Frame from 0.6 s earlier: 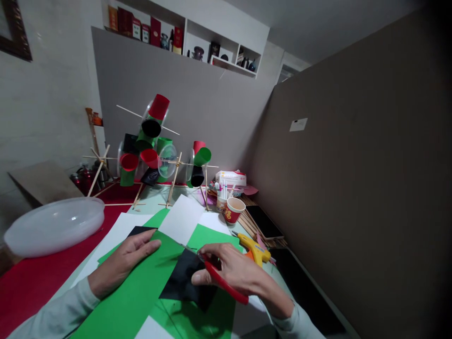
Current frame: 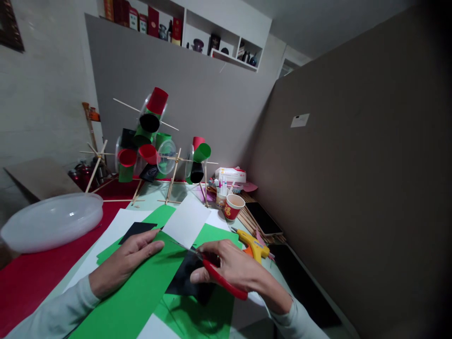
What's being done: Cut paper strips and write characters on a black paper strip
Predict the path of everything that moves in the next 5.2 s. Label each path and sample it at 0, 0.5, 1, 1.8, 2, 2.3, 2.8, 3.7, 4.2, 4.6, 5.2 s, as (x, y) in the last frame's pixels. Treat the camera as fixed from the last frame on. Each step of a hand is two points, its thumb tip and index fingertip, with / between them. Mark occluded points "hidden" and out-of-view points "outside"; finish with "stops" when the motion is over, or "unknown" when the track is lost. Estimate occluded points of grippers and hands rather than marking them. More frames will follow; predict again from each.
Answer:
green paper strip stacked on a white strip: (138, 287) (135, 287) (135, 290) (134, 289) (135, 290) (135, 290) (137, 294) (136, 292) (141, 296) (138, 297) (114, 265)
red-handled scissors: (202, 258) (200, 257) (201, 258) (202, 259) (201, 259) (199, 259) (199, 263) (199, 261) (197, 266) (209, 252) hidden
small white paper offcut: (186, 221) (183, 218) (185, 220) (186, 220) (185, 220) (186, 221) (190, 227) (174, 235) (182, 240) (209, 216) (209, 216)
left hand: (169, 241)/(177, 239) (167, 238)/(174, 236) (169, 240)/(176, 239) (167, 240)/(175, 236) (168, 241)/(176, 238) (169, 242)/(177, 238) (171, 246)/(181, 246) (167, 245)/(180, 240) (174, 255)/(179, 259) (169, 253)/(171, 256) (142, 221)/(139, 225)
right hand: (186, 282)/(215, 269) (187, 282)/(217, 270) (185, 283)/(216, 272) (186, 274)/(217, 275) (190, 269)/(217, 278) (183, 276)/(216, 275) (179, 278)/(211, 282) (184, 292)/(211, 281) (179, 287)/(211, 280) (192, 258)/(214, 265) (211, 251)/(209, 244)

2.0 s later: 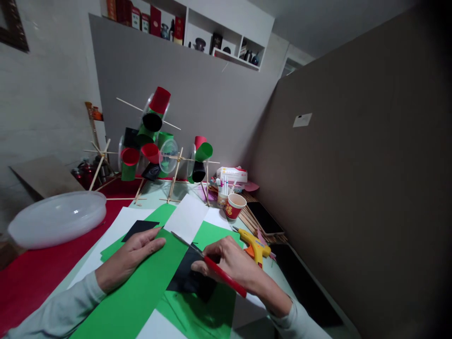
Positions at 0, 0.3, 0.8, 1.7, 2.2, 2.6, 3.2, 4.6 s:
green paper strip stacked on a white strip: (138, 286) (138, 286) (140, 290) (139, 288) (145, 292) (142, 292) (117, 262) (149, 275)
red-handled scissors: (203, 257) (201, 257) (201, 260) (201, 258) (200, 264) (211, 250) hidden (234, 247)
small white paper offcut: (187, 218) (187, 220) (192, 226) (176, 233) (184, 238) (210, 216) stops
left hand: (171, 238)/(178, 236) (172, 240)/(180, 237) (174, 244)/(183, 244) (170, 243)/(182, 238) (177, 253)/(181, 257) (172, 251)/(174, 253) (145, 219)/(141, 223) (172, 244)/(170, 245)
right hand: (193, 267)/(219, 275) (185, 273)/(218, 273) (182, 275)/(213, 279) (187, 289)/(213, 279) (181, 284)/(213, 278) (194, 256)/(216, 263) (212, 249)/(211, 243) (181, 241)/(193, 244)

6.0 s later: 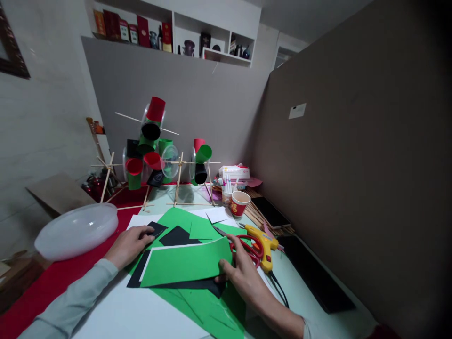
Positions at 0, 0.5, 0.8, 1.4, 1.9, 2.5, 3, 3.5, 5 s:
green paper strip stacked on a white strip: (187, 263) (186, 267) (183, 270) (195, 239) (182, 264) (116, 231) (98, 226) (144, 248) hidden
wide black paper strip: (187, 284) (187, 284) (187, 284) (187, 284) (187, 284) (187, 284) (181, 274) (185, 239) hidden
black paper strip with green backing: (177, 236) (177, 236) (177, 236) (177, 236) (177, 236) (177, 236) (177, 236) (177, 236) (193, 269)
left hand: (154, 235)/(153, 230) (189, 219)/(190, 211) (186, 219)/(185, 214) (170, 224)/(170, 207) (161, 265)/(162, 263) (148, 233)/(149, 229) (121, 224)/(120, 221) (156, 247)/(154, 238) unknown
right hand: (219, 261)/(223, 235) (216, 259)/(220, 232) (219, 265)/(218, 238) (227, 242)/(230, 218) (214, 266)/(207, 258) (178, 251)/(177, 240) (199, 272)/(201, 264) (197, 235)/(205, 241) (197, 267)/(206, 257)

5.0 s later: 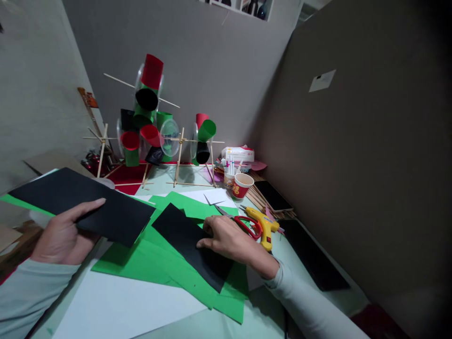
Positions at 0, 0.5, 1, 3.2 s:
green paper strip stacked on a white strip: hidden hidden (73, 198) (119, 209)
black paper strip with green backing: (192, 245) (191, 211) (201, 213) (145, 248)
right hand: (196, 244)/(205, 234) (205, 209)/(213, 218) (211, 203)/(219, 214) (200, 225)/(195, 228)

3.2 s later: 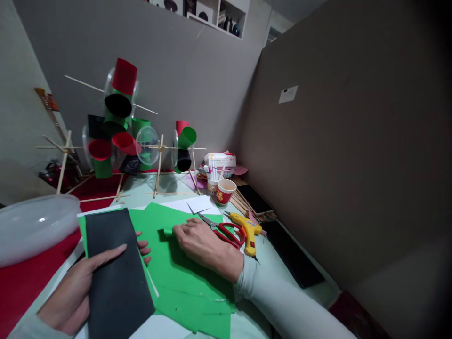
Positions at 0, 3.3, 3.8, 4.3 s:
green paper strip stacked on a white strip: (83, 232) hidden hidden outside
red-handled scissors: (222, 230) (234, 230) (234, 225) (234, 225)
black paper strip with green backing: (119, 273) hidden hidden outside
small green paper scrap: (169, 232) (205, 202) stops
right hand: (183, 238)/(178, 242) (225, 217)/(225, 208) (192, 255)/(196, 223) (162, 250)/(169, 225)

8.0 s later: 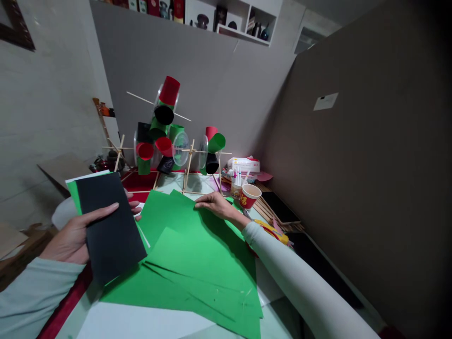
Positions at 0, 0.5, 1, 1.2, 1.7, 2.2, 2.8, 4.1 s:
green paper strip stacked on a white strip: (74, 194) (59, 195) (51, 196) (53, 196) (64, 196) (83, 199) (128, 207) (51, 192)
black paper strip with green backing: (110, 226) (99, 222) (95, 221) (95, 222) (102, 222) (114, 227) (139, 250) (58, 196)
green paper strip: (201, 259) (201, 259) (201, 259) (201, 259) (207, 317) (208, 270) (173, 247) (102, 217)
green paper strip: (198, 290) (198, 290) (198, 290) (198, 290) hidden hidden hidden (186, 299)
large green paper sheet: (198, 245) (189, 262) (189, 246) (186, 241) (168, 307) stops
left hand: (126, 209)/(130, 196) (116, 207)/(122, 192) (110, 207)/(118, 191) (109, 209)/(116, 192) (117, 209)/(124, 192) (129, 213)/(135, 199) (162, 224)/(160, 218) (109, 207)/(114, 192)
right hand: (193, 207)/(192, 204) (190, 218)/(190, 207) (197, 201)/(196, 204) (199, 196)/(199, 202) (179, 335)/(183, 268) (196, 250)/(206, 250) (174, 214)/(181, 221) (212, 331)/(198, 303)

